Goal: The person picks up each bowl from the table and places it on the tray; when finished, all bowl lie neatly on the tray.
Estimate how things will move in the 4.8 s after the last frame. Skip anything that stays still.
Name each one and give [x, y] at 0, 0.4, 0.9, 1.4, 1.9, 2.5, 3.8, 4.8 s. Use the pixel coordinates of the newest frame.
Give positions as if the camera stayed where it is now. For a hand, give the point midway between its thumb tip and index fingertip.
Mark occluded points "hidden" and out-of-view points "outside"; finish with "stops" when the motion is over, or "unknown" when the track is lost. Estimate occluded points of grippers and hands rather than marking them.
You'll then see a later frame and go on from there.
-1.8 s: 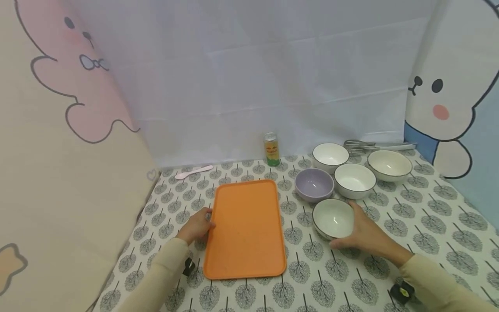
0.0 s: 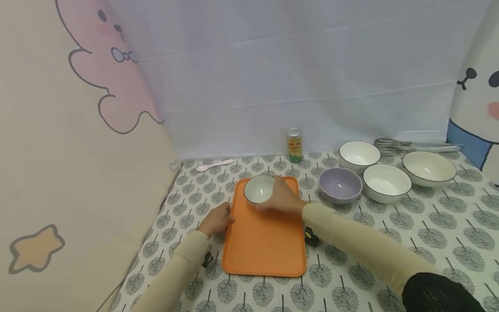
pale green bowl with dark rim: [260, 191] [252, 187] [246, 182] stops
right hand: [263, 191] [255, 188] [250, 181] [260, 178] [284, 168] [326, 166] [441, 167] [427, 167]

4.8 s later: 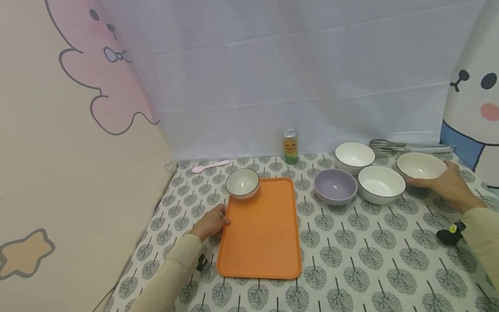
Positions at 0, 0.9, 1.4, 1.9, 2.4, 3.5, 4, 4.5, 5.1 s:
cream bowl with thin rim: [422, 168] [403, 152] [340, 154] [292, 169] [281, 181] stops
right hand: [422, 168] [404, 150] [345, 154] [296, 169] [285, 180] [279, 182] [283, 178] [298, 169] [340, 160]

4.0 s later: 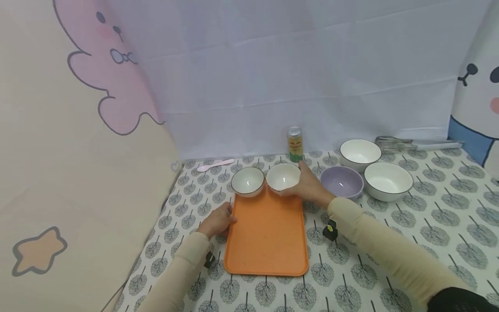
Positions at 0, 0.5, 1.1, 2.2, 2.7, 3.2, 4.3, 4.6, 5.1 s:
white bowl with black rim: [388, 181] [388, 181] [388, 181] hidden [387, 179] [392, 167] [321, 170] [304, 180] [285, 192]
right hand: [288, 176] [303, 166] [346, 157] unknown

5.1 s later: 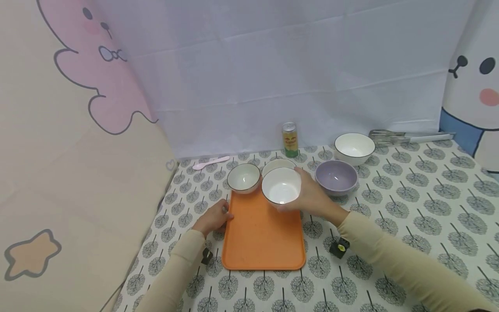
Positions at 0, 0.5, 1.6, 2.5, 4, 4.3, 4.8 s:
white bowl with black rim: [281, 188] [265, 205] stops
right hand: [284, 187] [267, 204] [264, 204] [296, 177] [352, 174] [345, 177] [338, 179]

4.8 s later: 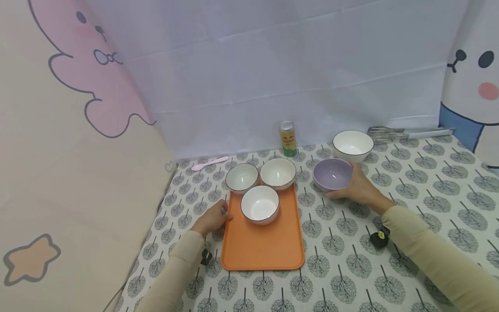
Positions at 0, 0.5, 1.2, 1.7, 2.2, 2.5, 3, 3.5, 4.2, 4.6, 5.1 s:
purple bowl: [333, 175] [332, 175] [313, 183] [283, 204] [254, 230] [243, 236] [236, 241] stops
right hand: [336, 177] [335, 176] [317, 184] [286, 205] [258, 230] [245, 237] [236, 242] [238, 246] [236, 245] [241, 242] [264, 219]

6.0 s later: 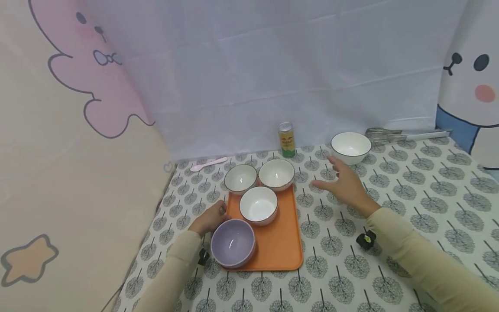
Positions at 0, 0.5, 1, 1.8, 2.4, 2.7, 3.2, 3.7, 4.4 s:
white bowl with black rim: [351, 148] [351, 148] [351, 148] [351, 147] [350, 149] [344, 153] [333, 168] [315, 196] [289, 233]
right hand: [319, 167] [337, 159] [352, 153] [353, 147] [353, 149] [346, 153] [337, 169] [318, 196] [293, 231]

